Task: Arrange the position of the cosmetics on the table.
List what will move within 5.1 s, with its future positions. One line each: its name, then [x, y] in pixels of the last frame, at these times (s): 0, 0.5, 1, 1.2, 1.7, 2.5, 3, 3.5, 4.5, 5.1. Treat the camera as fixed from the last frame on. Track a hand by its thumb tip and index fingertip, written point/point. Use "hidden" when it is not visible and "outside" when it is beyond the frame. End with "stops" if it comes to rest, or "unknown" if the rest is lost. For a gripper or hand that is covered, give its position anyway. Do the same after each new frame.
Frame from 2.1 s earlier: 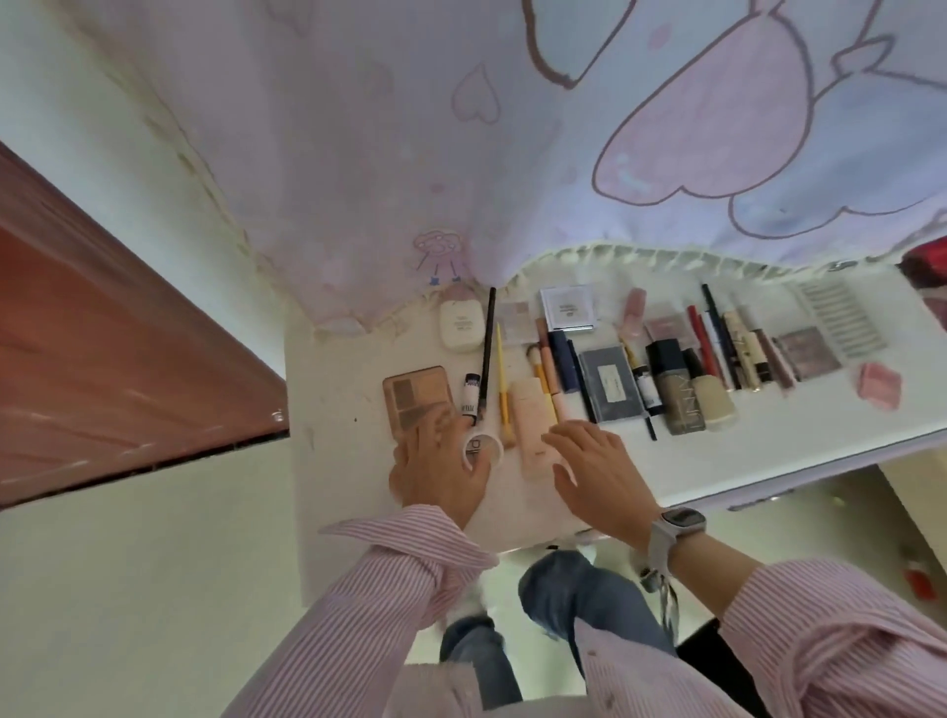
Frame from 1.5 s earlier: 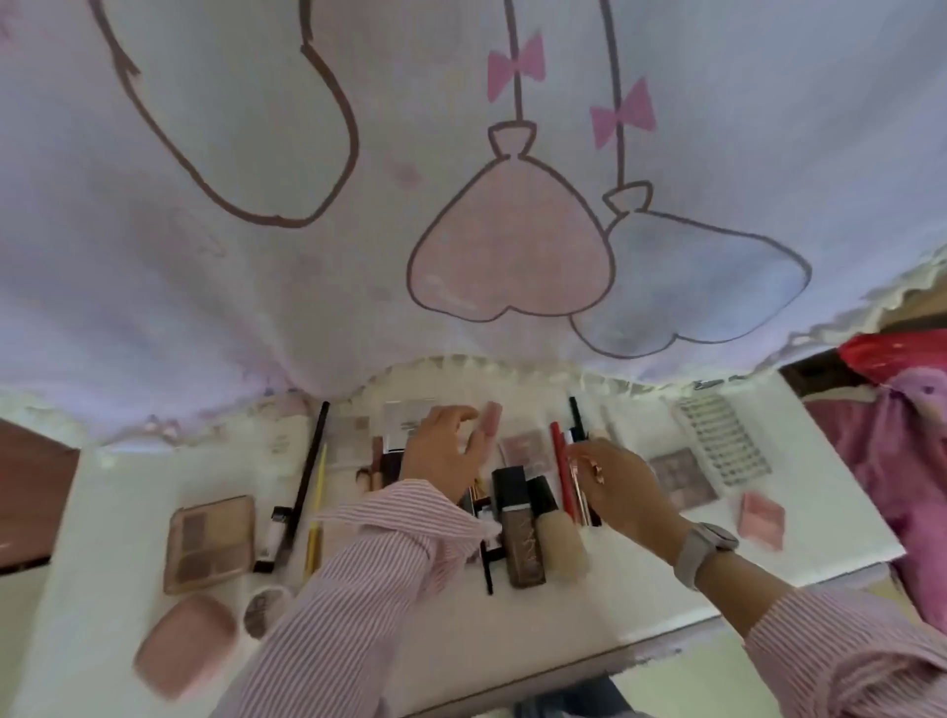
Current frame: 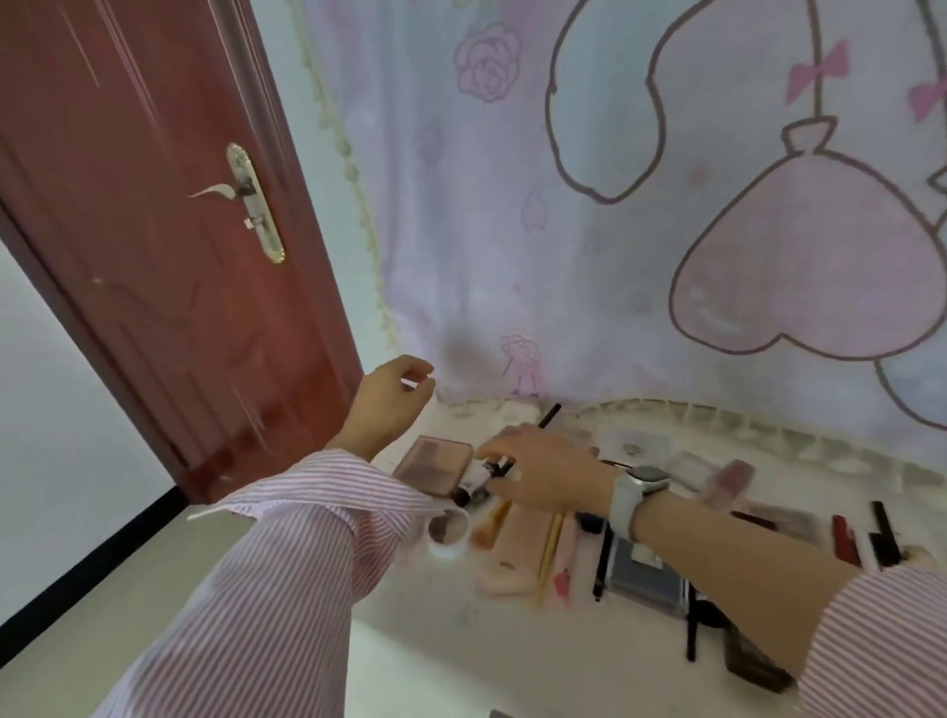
pink cushion compact: hidden [374, 527] [428, 417] [431, 426] [433, 455] [410, 456] [370, 476] [371, 469] [415, 402] [432, 411]
left hand: [429, 376]/[432, 366] [334, 473]/[339, 463] [395, 401]/[444, 406] [408, 401]/[449, 415] [447, 457]/[395, 412] [424, 512]/[358, 397] [336, 457]/[387, 441] [362, 461]/[390, 446] [390, 405]/[402, 399] [411, 400]/[399, 405]
right hand: [483, 476]/[470, 453] [370, 550]/[366, 489] [415, 450]/[418, 388] [423, 462]/[414, 394] [471, 451]/[441, 439] [405, 453]/[385, 416] [384, 509]/[348, 433] [375, 481]/[376, 468] [440, 376]/[440, 387] [462, 384]/[466, 396]

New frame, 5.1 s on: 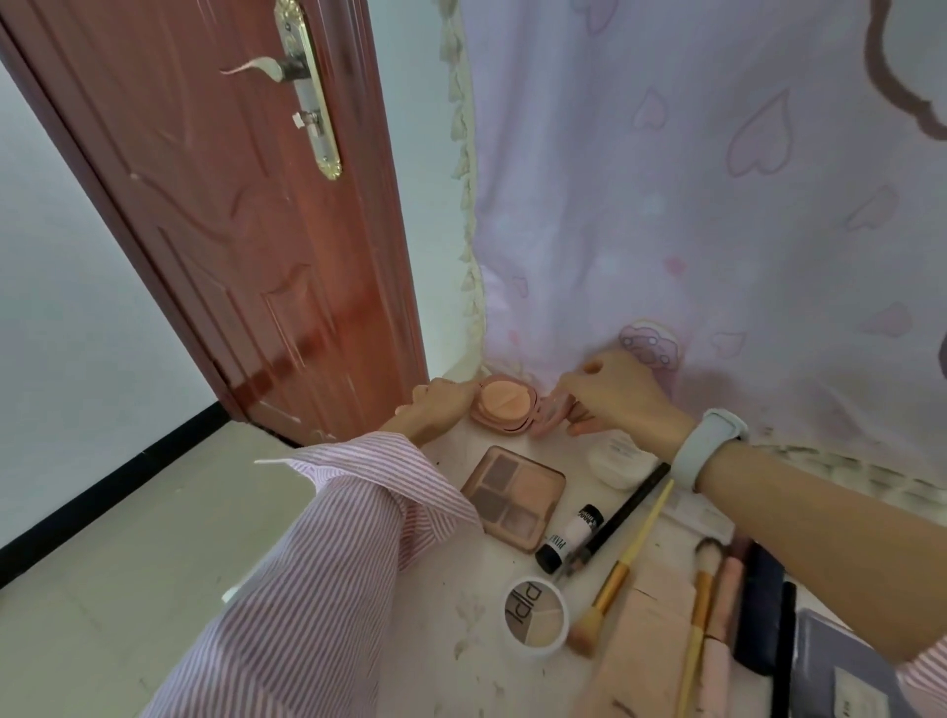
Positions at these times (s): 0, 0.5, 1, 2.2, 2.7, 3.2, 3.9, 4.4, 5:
pink-brown eyeshadow palette: [513, 496] [487, 498] [433, 525] [370, 606] [405, 665] [369, 600] [350, 552] stops
white rounded bottle: [620, 460] [620, 460] [620, 460] [620, 460] [620, 460] [620, 460] [620, 460] [610, 461] [646, 454]
left hand: [488, 390]/[467, 385] [411, 496]/[413, 468] [346, 509]/[392, 507] [259, 536]/[442, 564] [322, 558]/[478, 619] [271, 571]/[351, 588] [360, 612]/[265, 551] [450, 623]/[448, 562] [470, 626]/[471, 578]
right hand: [564, 384]/[564, 397] [464, 528]/[484, 461] [418, 601]/[381, 445] [447, 633]/[387, 594] [422, 658]/[383, 630] [451, 471]/[439, 498] [407, 443]/[408, 467] [597, 449]/[613, 438] [650, 460]/[640, 411]

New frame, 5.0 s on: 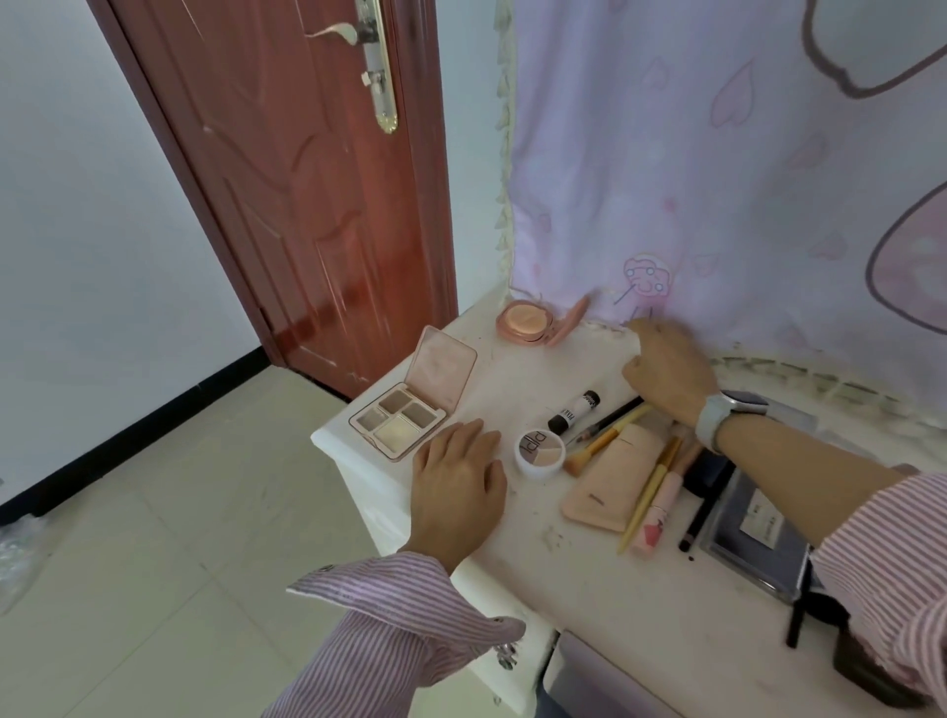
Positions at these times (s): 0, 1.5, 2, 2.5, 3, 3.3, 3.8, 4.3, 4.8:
white rounded bottle: [636, 355] [569, 432] [542, 430] [507, 393] [530, 393] [551, 400] stops
small pearly bottle cap: hidden [623, 425] [584, 413] [585, 379] [588, 404] [591, 411] [576, 424] stops
white and black lip tint tube: [570, 415] [570, 415] [570, 415] [570, 415] [570, 415] [570, 415] [616, 434] [630, 461] [614, 421]
left hand: [493, 455]/[495, 429] [561, 417]/[538, 434] [491, 384]/[530, 424] [470, 373]/[494, 404] [508, 369]/[488, 373] [525, 377]/[505, 385] [532, 400]/[513, 385] [527, 413]/[516, 392] [556, 423]/[568, 405]
right hand: [638, 358]/[634, 323] [607, 370]/[610, 415] [566, 382]/[561, 394] [580, 364]/[582, 362] [585, 389]/[580, 395] [582, 392]/[589, 406] [596, 436]/[590, 420] [611, 460]/[588, 454] [597, 423]/[568, 414]

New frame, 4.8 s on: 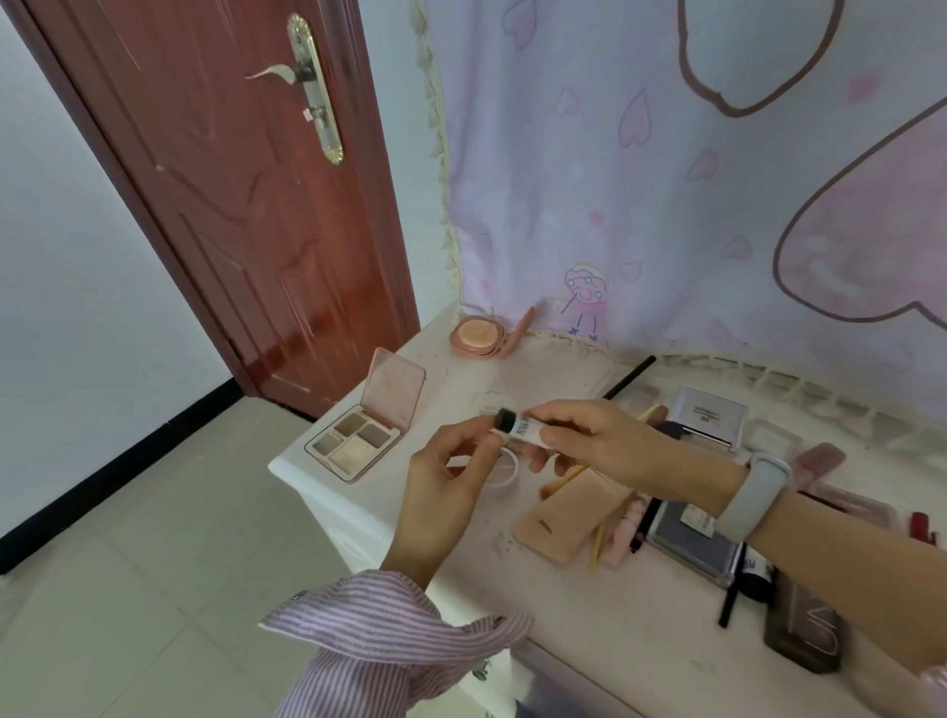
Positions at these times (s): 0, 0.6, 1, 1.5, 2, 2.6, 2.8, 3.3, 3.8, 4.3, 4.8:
white and black lip tint tube: [524, 429] [493, 447] [465, 466] [439, 460] [454, 427] [487, 394] [484, 346] [552, 338] [560, 349] stops
black lip tint applicator cap: hidden [524, 403] [502, 440] [472, 438] [482, 410] [557, 365] [598, 329] [583, 345] [577, 360] stops
clear nine-pan eyeshadow palette: [629, 385] [629, 385] [629, 385] [629, 385] [629, 385] [629, 385] [629, 385] [629, 385] [629, 385] [614, 375] [626, 361]
left hand: [494, 434]/[502, 416] [503, 463]/[490, 437] [474, 466]/[463, 453] [446, 463]/[443, 450] [459, 434]/[455, 421] [481, 395]/[478, 382] [477, 358]/[485, 361] [552, 331]/[545, 358] [563, 335]/[549, 365] [534, 357]/[524, 345] [536, 416]/[555, 414]
right hand: [533, 431]/[506, 425] [500, 425]/[501, 405] [477, 408]/[503, 436] [460, 405]/[453, 409] [461, 386]/[479, 405] [551, 367]/[551, 371] [596, 338]/[594, 344] [574, 347]/[579, 347] [574, 362]/[579, 364] [591, 404]/[605, 352] [592, 407]/[616, 288]

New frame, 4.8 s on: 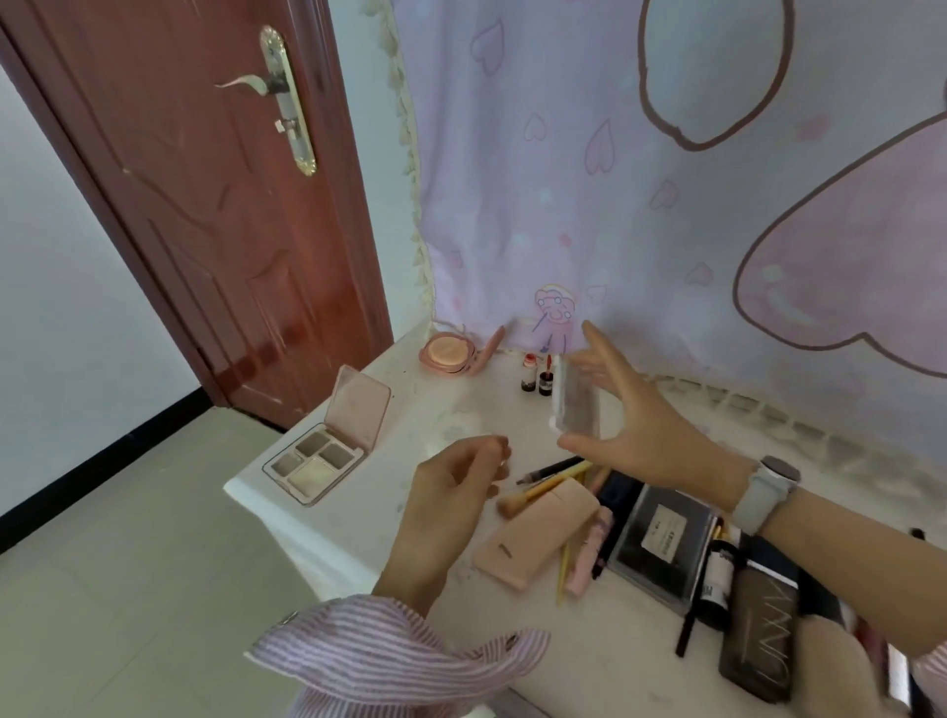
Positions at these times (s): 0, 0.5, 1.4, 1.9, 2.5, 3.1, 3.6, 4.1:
clear nine-pan eyeshadow palette: [573, 400] [469, 533] [423, 521] [402, 537] [361, 523] [369, 515] [369, 508] [362, 510]
round concealer pot: [457, 496] [457, 496] [457, 496] [457, 496] [457, 496] [456, 495] [456, 497] [469, 481]
round clear lid with lettering: [457, 493] [457, 493] [457, 493] [457, 493] [457, 493] [455, 491] [455, 494] [475, 481]
left hand: [495, 445]/[514, 443] [454, 476]/[491, 470] [377, 478]/[447, 470] [358, 480]/[432, 498] [384, 557]/[313, 508] [378, 550]/[321, 501] [379, 541]/[319, 493] [475, 526]/[436, 461]
right hand: [550, 437]/[576, 317] [470, 594]/[453, 453] [460, 528]/[441, 516] [440, 486]/[420, 474] [412, 426]/[425, 451] [461, 485]/[474, 470] [440, 504]/[463, 473] [469, 479]/[461, 484]

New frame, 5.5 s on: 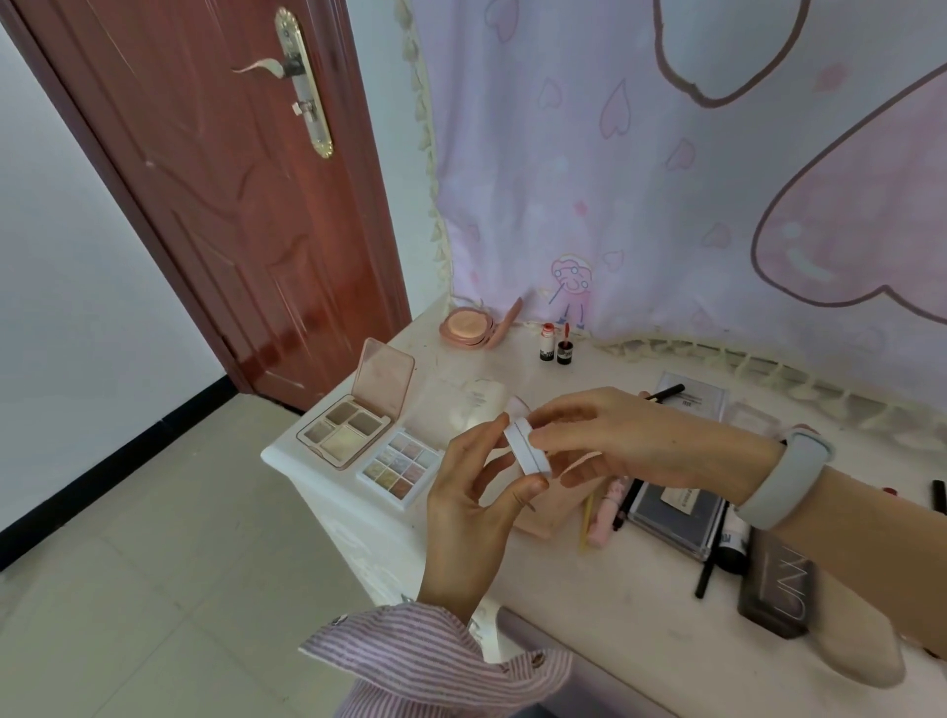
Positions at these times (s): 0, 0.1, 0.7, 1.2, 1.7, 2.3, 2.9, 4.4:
round concealer pot: [522, 449] [521, 448] [458, 483] [450, 514] stops
round clear lid with lettering: [533, 444] [531, 443] [534, 448] [487, 473] stops
flat peach tube: [553, 506] [553, 506] [553, 506] [553, 506] [547, 492] [570, 430] [602, 444] [535, 501]
peach tube cap: hidden hidden hidden hidden hidden hidden [549, 490] [554, 575]
left hand: [543, 477]/[514, 416] [535, 477]/[509, 416] [483, 504]/[444, 462] [476, 530]/[426, 489] [488, 529]/[422, 478] [487, 501]/[453, 458] [530, 460]/[541, 455] [537, 551]/[542, 564]
right hand: [522, 436]/[510, 439] [519, 435]/[502, 429] [521, 455]/[513, 421] [488, 478]/[476, 428] [551, 490]/[522, 452] [570, 436]/[554, 425] [592, 435]/[575, 430] [533, 469]/[530, 450]

